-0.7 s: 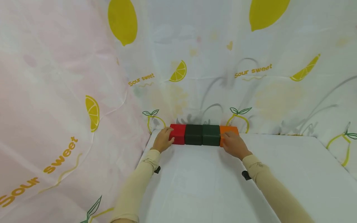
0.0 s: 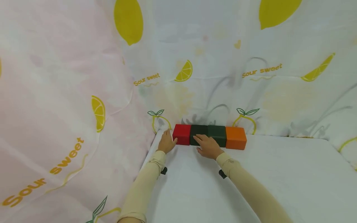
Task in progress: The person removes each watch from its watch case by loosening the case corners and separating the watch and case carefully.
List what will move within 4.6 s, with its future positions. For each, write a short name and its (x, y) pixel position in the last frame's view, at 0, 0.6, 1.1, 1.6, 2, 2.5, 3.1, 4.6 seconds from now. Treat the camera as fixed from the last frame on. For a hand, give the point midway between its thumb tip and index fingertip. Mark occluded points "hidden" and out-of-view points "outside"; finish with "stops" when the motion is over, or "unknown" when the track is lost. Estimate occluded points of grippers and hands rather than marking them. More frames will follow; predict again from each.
red watch box: (182, 134) (182, 134) (182, 134) (182, 134) (182, 134) (182, 134) (181, 135) (177, 143)
left hand: (170, 134) (171, 139) (173, 140) (174, 142) (174, 143) (174, 143) (174, 145) (169, 153)
right hand: (193, 143) (184, 143) (183, 140) (184, 142) (184, 142) (183, 143) (183, 141) (179, 151)

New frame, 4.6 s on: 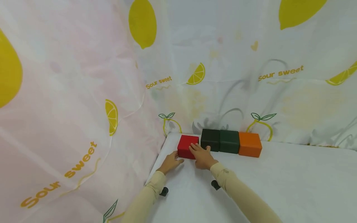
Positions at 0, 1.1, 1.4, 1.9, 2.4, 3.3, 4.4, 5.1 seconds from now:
red watch box: (188, 147) (183, 166) (184, 166) (184, 166) (183, 166) (184, 165) (185, 162) (185, 160)
left hand: (179, 157) (171, 177) (174, 170) (176, 166) stops
right hand: (190, 156) (185, 180) (184, 173) (185, 168) (184, 167) (185, 159) (187, 147) (189, 145)

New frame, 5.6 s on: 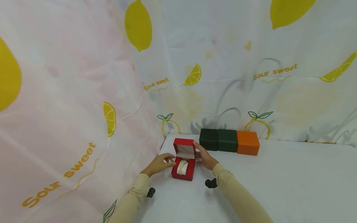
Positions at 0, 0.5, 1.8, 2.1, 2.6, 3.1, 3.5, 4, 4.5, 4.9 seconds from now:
left hand: (173, 162) (180, 167) (179, 168) (178, 167) (176, 169) (177, 168) (179, 164) (180, 164) (181, 165) (182, 166)
right hand: (190, 144) (191, 148) (191, 150) (191, 150) (191, 151) (191, 151) (191, 148) (181, 164) stops

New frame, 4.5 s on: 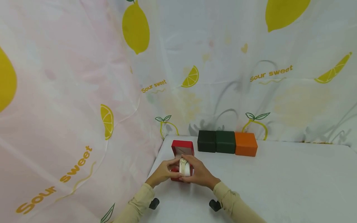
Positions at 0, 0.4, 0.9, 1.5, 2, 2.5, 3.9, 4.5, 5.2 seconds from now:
cream wristwatch: (183, 165) (184, 167) (184, 167) (188, 169) (186, 167) (187, 166) (188, 168) (191, 167) (195, 165)
right hand: (177, 167) (178, 168) (178, 170) (180, 172) (180, 169) (181, 169) (182, 171) (186, 162) (191, 159)

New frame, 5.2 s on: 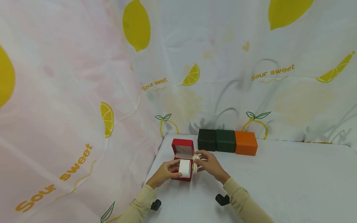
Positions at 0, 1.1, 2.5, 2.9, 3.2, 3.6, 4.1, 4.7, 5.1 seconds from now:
cream wristwatch: (195, 164) (198, 170) stops
right hand: (191, 158) (194, 164) (198, 165) (190, 159) (181, 165) (179, 168) stops

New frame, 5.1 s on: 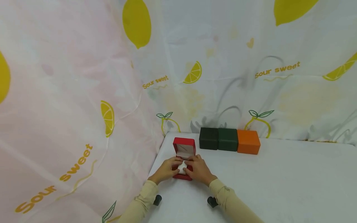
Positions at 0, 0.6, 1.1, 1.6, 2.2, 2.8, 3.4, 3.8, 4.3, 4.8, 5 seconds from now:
black watch box: (209, 138) (209, 138) (209, 138) (209, 138) (208, 139) (208, 139) (206, 136) (210, 141) (215, 157) (216, 165) (216, 165)
left hand: (178, 167) (179, 168) (179, 169) (178, 168) (179, 169) (179, 169) (179, 169) (179, 168) (190, 170) (199, 170) (200, 169)
right hand: (181, 167) (182, 167) (196, 149) (202, 140) (206, 139) (207, 139) (205, 137) (209, 143) (212, 159) (213, 166) (213, 166)

